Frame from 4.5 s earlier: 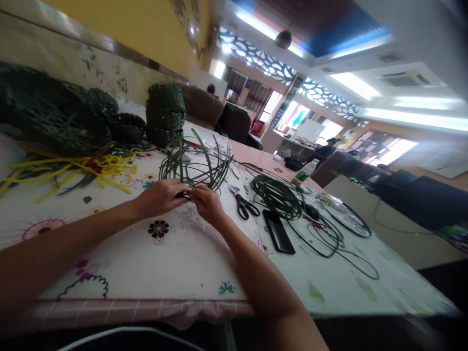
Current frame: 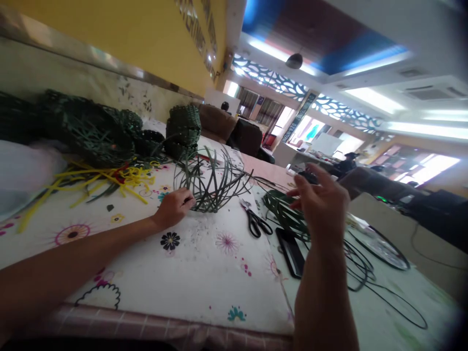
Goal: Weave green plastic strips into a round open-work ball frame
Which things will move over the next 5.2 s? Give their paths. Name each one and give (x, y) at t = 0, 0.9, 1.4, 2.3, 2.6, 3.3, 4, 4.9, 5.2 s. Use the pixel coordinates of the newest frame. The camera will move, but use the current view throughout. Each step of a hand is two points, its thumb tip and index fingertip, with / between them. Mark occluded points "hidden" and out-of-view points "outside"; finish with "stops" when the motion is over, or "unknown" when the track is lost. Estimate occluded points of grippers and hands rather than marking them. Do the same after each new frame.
left hand: (194, 200)/(191, 205) (195, 199)/(192, 204) (195, 199)/(191, 205) (197, 205)/(194, 210) (198, 210)/(194, 213) (205, 216)/(202, 214) (200, 203)/(193, 208) (196, 204)/(188, 208) (195, 206)/(187, 209)
right hand: (295, 176)/(303, 162) (202, 209)/(206, 215) (204, 208)/(200, 206) (208, 206)/(204, 203) (204, 209)/(200, 212) (204, 207)/(208, 217) (201, 209)/(202, 206) (199, 215)/(203, 219) (198, 220)/(201, 221)

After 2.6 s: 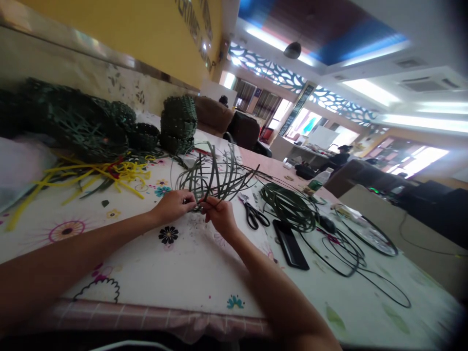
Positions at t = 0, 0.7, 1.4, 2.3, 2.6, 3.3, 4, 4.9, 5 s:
green open-work woven ball frame: (209, 183) (208, 181) (208, 180) (206, 183) (205, 184) (218, 175) (209, 178) (214, 175) (219, 175)
left hand: (196, 204)/(193, 207) (203, 210)/(200, 208) (198, 196)/(191, 201) (194, 197)/(186, 202) (193, 200)/(185, 203) (189, 187)/(191, 180) (198, 195)/(194, 190) (189, 182)/(192, 174) (181, 176)/(183, 169)
right hand: (202, 203)/(198, 206) (202, 200)/(206, 211) (199, 203)/(200, 200) (198, 208)/(201, 213) (196, 213)/(200, 215) (219, 197)/(223, 208) (208, 200)/(219, 210) (219, 195)/(223, 206) (227, 191)/(228, 201)

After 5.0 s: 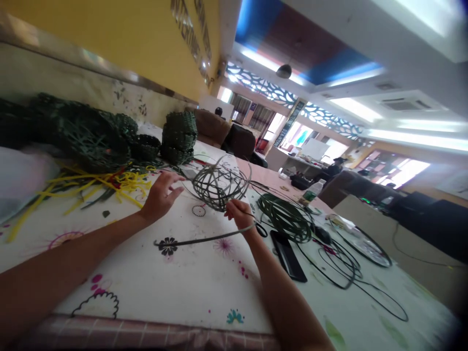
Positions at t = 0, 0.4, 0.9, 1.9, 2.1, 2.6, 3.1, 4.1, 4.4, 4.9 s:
green open-work woven ball frame: (219, 186) (215, 188) (207, 190) (209, 187) (207, 187) (205, 188) (204, 187) (203, 190) stops
left hand: (182, 187)/(185, 181) (185, 190)/(185, 183) (188, 194)/(181, 188) (192, 200)/(192, 194) (199, 210)/(200, 203) (201, 209)/(194, 208) (195, 200)/(188, 203) (188, 200)/(180, 206) (190, 202)/(181, 208) (199, 208)/(187, 213)
right hand: (226, 201)/(227, 212) (236, 198)/(235, 208) (228, 202)/(226, 212) (213, 206)/(220, 218) (203, 210)/(208, 220) (201, 211)/(205, 220) (202, 212)/(204, 215) (196, 216)/(200, 226) (199, 213)/(197, 214) (200, 216)/(194, 213)

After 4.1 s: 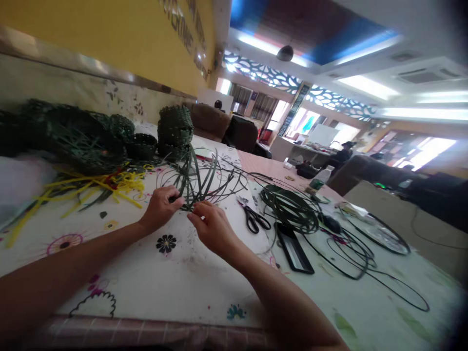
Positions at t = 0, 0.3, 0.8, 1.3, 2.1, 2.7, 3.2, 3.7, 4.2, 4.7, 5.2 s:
left hand: (183, 197)/(175, 203) (185, 199)/(177, 205) (194, 204)/(183, 210) (191, 196)/(183, 202) (193, 199)/(191, 203) (189, 200)/(190, 195) (191, 201)/(197, 196) (196, 208)/(198, 202) (200, 220)/(200, 215) (200, 218)/(200, 211) (200, 215)/(198, 217)
right hand: (191, 213)/(195, 223) (194, 210)/(192, 211) (197, 213)/(190, 210) (203, 203)/(200, 209) (203, 203)/(206, 212) (199, 207)/(201, 219) (197, 207)/(196, 217) (200, 208)/(200, 214) (206, 203)/(208, 197) (209, 200)/(214, 200) (212, 200)/(213, 201)

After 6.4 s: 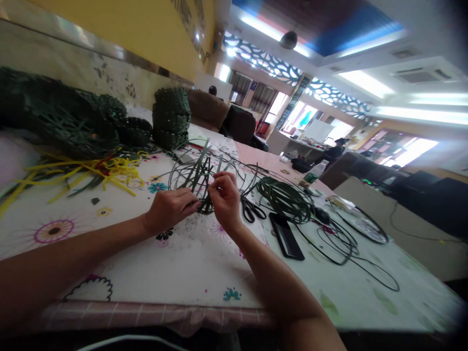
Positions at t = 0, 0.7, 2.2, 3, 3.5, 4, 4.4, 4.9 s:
green open-work woven ball frame: (200, 181) (201, 178) (200, 173) (200, 176) (201, 176) (177, 162) (193, 175) (195, 177)
left hand: (199, 202)/(194, 204) (198, 198)/(193, 203) (193, 189)/(193, 197) (197, 194)/(194, 201) (192, 186)/(188, 192) (172, 172)/(169, 178) (188, 189)/(183, 194) (188, 189)/(184, 194)
right hand: (213, 188)/(213, 190) (200, 218)/(190, 218) (212, 199)/(215, 204) (210, 199)/(207, 202) (209, 214)/(206, 224) (257, 179)/(238, 188) (214, 196)/(213, 199) (197, 194)/(199, 200)

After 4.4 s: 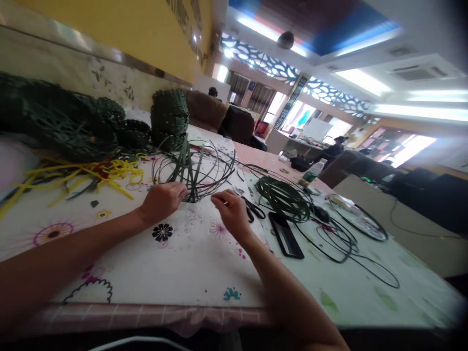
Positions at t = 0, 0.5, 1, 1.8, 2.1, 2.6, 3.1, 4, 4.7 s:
left hand: (187, 190)/(182, 195) (187, 190)/(183, 195) (187, 189)/(183, 195) (195, 195)/(193, 193) (192, 192)/(195, 190) (191, 190)/(191, 191) (187, 187)/(187, 189) (187, 188)/(189, 183) (175, 174)/(177, 171)
right hand: (213, 196)/(212, 199) (196, 195)/(198, 201) (195, 195)/(195, 197) (198, 195)/(194, 197) (195, 198)/(194, 196) (195, 197)/(193, 195) (193, 199)/(190, 201) (210, 189)/(209, 192) (203, 174)/(203, 177)

